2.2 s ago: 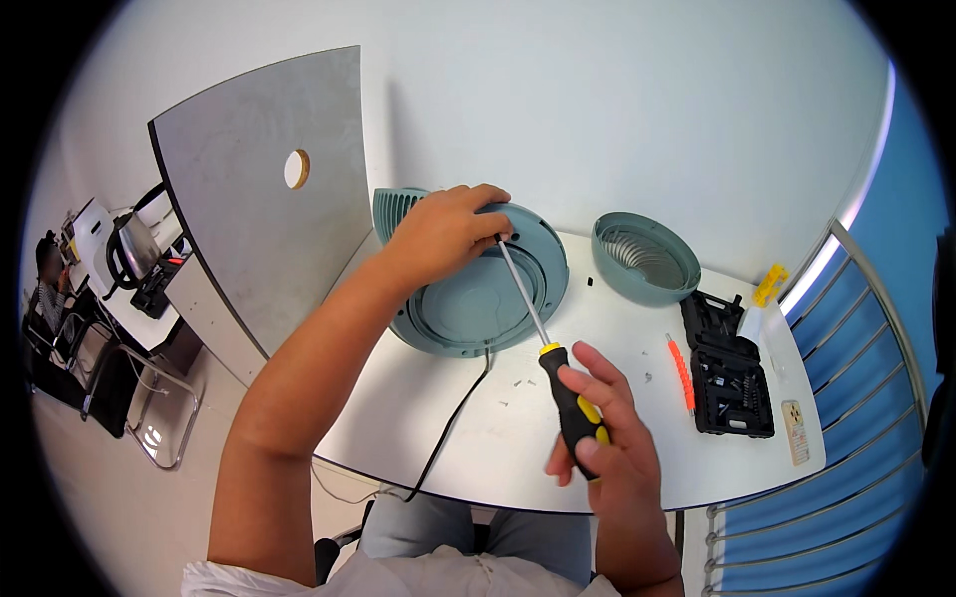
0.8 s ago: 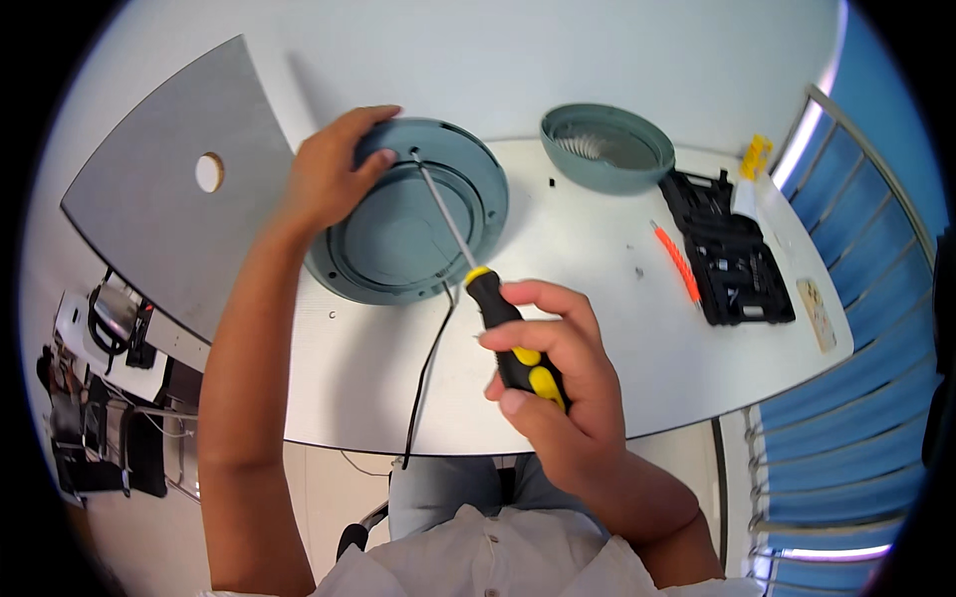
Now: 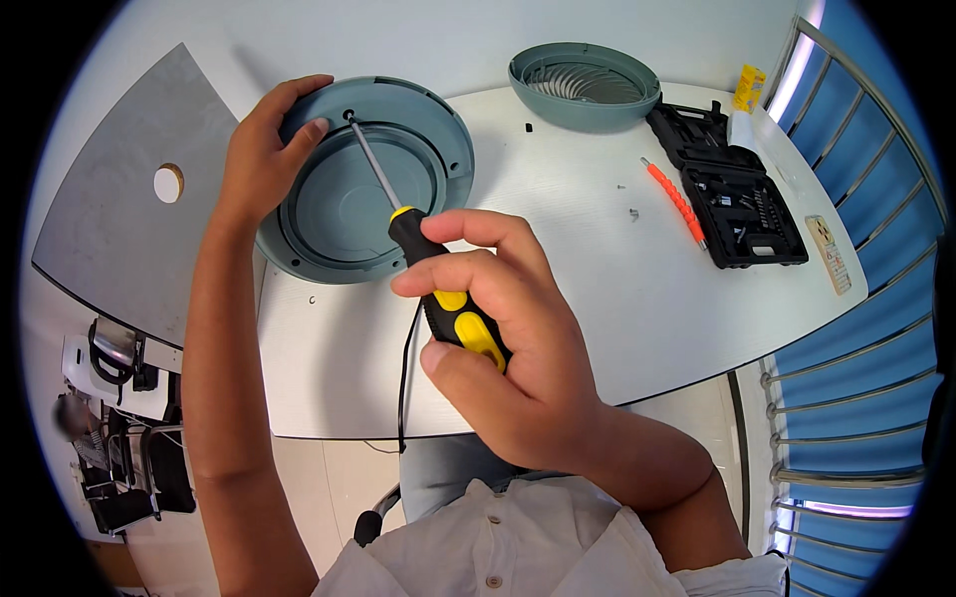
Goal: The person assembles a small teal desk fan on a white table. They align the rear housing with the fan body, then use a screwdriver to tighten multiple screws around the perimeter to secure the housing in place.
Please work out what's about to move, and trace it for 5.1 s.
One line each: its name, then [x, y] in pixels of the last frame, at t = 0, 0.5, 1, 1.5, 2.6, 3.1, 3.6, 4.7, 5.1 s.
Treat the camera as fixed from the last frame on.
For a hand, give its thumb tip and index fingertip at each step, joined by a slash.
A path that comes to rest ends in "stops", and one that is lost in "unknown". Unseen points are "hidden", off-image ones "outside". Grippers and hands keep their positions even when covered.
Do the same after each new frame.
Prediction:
black and yellow screwdriver: [409, 227] [402, 224] [394, 218] [412, 216] [406, 222] [410, 221] [400, 228] [419, 170] [415, 184]
right hand: [447, 352]/[418, 297] [435, 350]/[410, 291] [428, 335]/[404, 280] [457, 317]/[460, 263] [442, 318]/[449, 270] [434, 308]/[438, 261] [438, 310]/[437, 279] [464, 232]/[493, 204] [452, 273]/[469, 210]

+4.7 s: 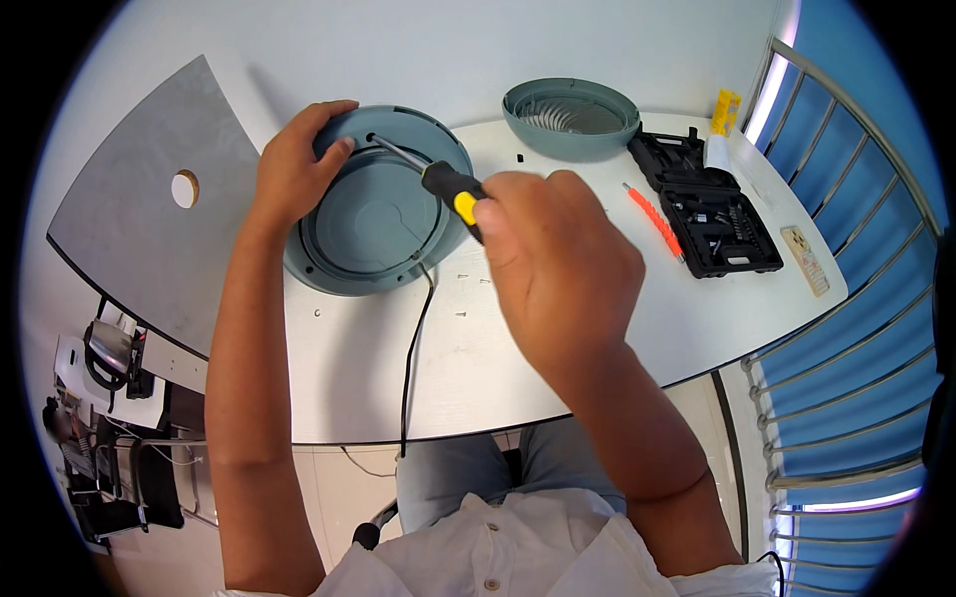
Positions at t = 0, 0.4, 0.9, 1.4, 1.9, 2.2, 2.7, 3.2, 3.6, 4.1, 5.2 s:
black and yellow screwdriver: [442, 181] [438, 192] [437, 186] [428, 189] [437, 191] [448, 177] [443, 178] [458, 175] [451, 176] [461, 171] [446, 183]
right hand: [475, 232]/[499, 207] [463, 267]/[481, 211] [461, 263]/[489, 210] [457, 258]/[465, 191] [471, 262]/[480, 191] [456, 235]/[505, 157] [451, 237]/[490, 182] [486, 239]/[519, 155] [460, 245]/[499, 186] [466, 229]/[501, 183] [471, 251]/[480, 192]

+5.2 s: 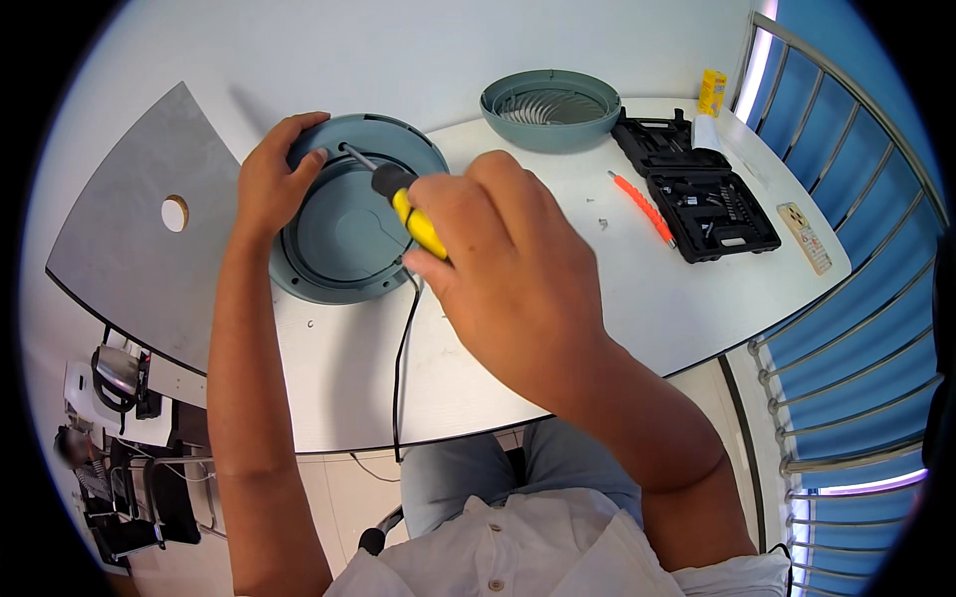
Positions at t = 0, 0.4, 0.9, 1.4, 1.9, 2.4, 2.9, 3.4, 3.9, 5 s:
black and yellow screwdriver: [397, 188] [391, 187] [375, 180] [374, 178] [381, 185] [372, 192] [356, 188] [363, 186] [357, 199] [606, 129]
right hand: [433, 254]/[428, 194] [413, 268]/[423, 201] [404, 251]/[409, 206] [425, 239]/[412, 200] [418, 244]/[432, 195] [411, 248]/[421, 196] [419, 243]/[388, 196] [408, 252]/[396, 180] [394, 272]/[394, 198] [677, 131]/[650, 121]

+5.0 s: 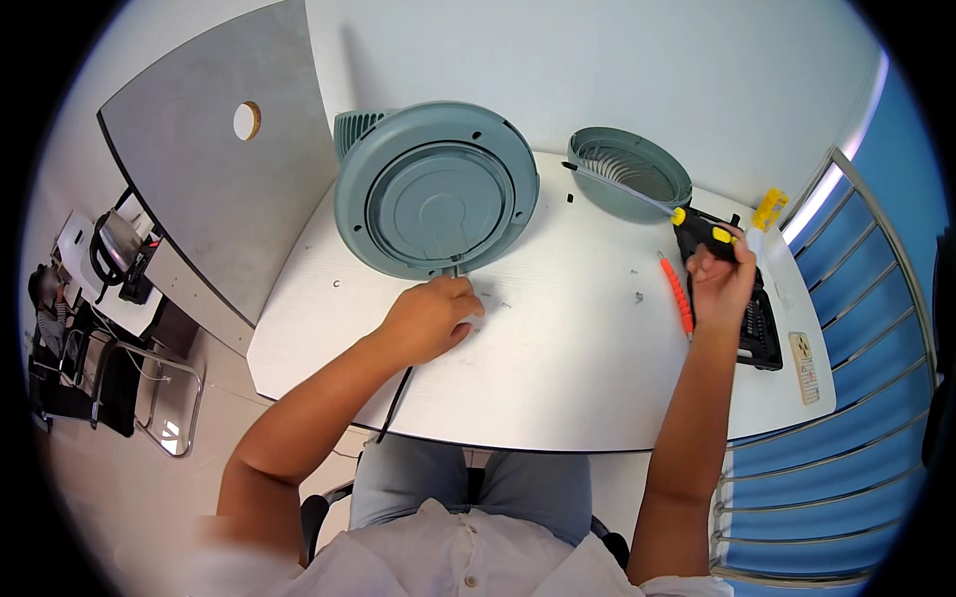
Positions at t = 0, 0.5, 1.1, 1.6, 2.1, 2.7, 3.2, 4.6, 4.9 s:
teal desk fan body: [435, 190] [435, 190] [435, 190] [435, 190] [435, 190] [435, 190] [435, 190] [476, 163] [477, 176]
black and yellow screwdriver: [680, 218] [606, 273] [593, 278] [596, 275] [589, 276] [585, 284] [589, 285] [509, 256] [509, 226]
small silver screw: hidden [473, 294] [464, 290] [465, 288] [463, 289] [461, 292] [461, 288] [408, 179] [403, 172]
left hand: [467, 329]/[476, 315] [469, 313]/[469, 309] [458, 278]/[460, 294] [457, 274]/[461, 292] [456, 277]/[458, 290] [456, 279]/[457, 293] [435, 272]/[438, 258] [425, 181]/[414, 180] [412, 175]/[405, 170]
right hand: [738, 244]/[719, 227] [681, 259]/[659, 246] [669, 262]/[652, 248] [668, 261]/[653, 245] [660, 267]/[650, 247] [660, 283]/[657, 252] [662, 289]/[665, 257] [548, 345]/[597, 308] [556, 312]/[605, 262]

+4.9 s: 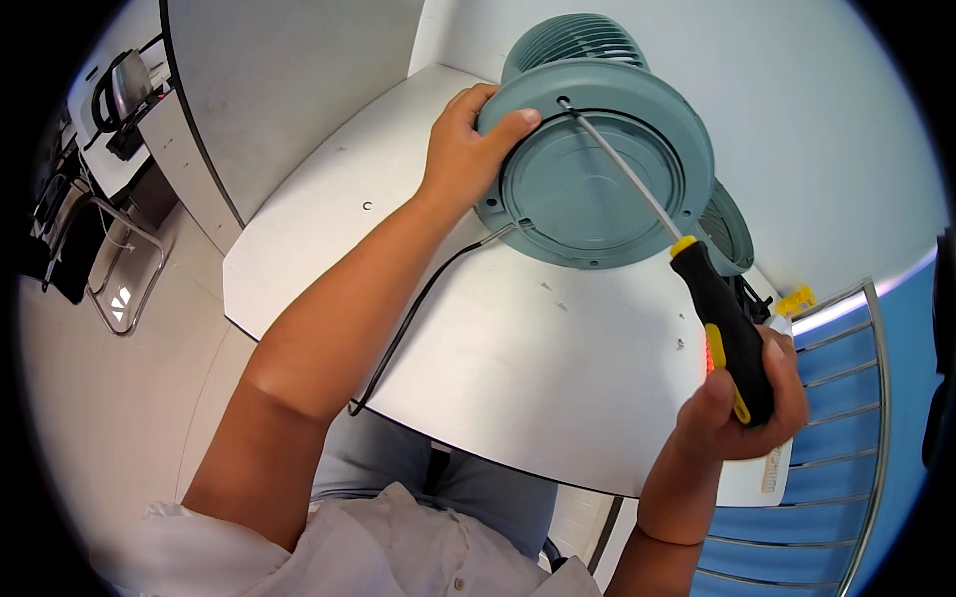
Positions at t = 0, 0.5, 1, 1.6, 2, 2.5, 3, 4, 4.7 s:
teal desk fan body: [593, 152] [595, 159] [599, 145] [597, 143] [598, 159] [603, 171] [607, 170] [608, 169] hidden
black and yellow screwdriver: [686, 251] [666, 301] [642, 324] [641, 321] [677, 319] [611, 307] [616, 285] [625, 255] [630, 247]
small silver screw: [569, 109] [576, 132] [541, 135] [541, 145] [613, 133] [589, 136] [599, 133] hidden hidden
left hand: [534, 115]/[514, 106] [555, 134]/[517, 107] [528, 148]/[546, 131] [541, 144]/[552, 143] [529, 126]/[527, 81] stops
right hand: [703, 376]/[775, 348] [657, 445]/[739, 437] [631, 454]/[716, 441] [644, 469]/[710, 425] [617, 452]/[725, 460] [547, 441]/[618, 450] [559, 410]/[622, 418] [573, 389]/[656, 365] [572, 383]/[671, 354]

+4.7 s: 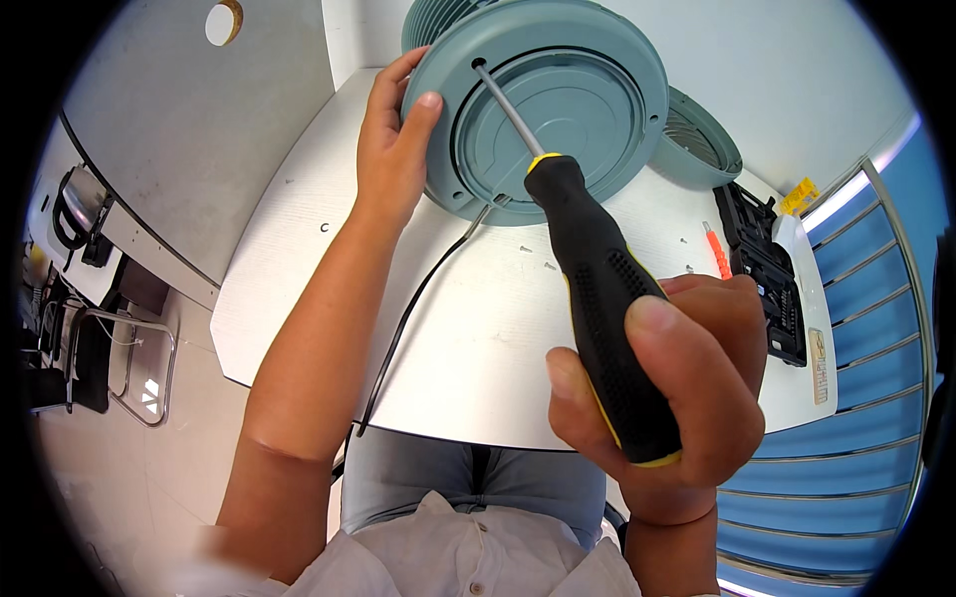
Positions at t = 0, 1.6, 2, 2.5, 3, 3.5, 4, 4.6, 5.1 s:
black and yellow screwdriver: [556, 181] [588, 158] [566, 168] [561, 166] [599, 137] [599, 146] [586, 157] [588, 130] [602, 134]
right hand: [548, 360]/[637, 304] [624, 335]/[720, 254] [611, 349]/[687, 263] [605, 368]/[699, 296] [631, 311]/[728, 214] [634, 335]/[723, 225] [599, 346]/[695, 239] [642, 305]/[719, 201] [658, 273]/[727, 210]

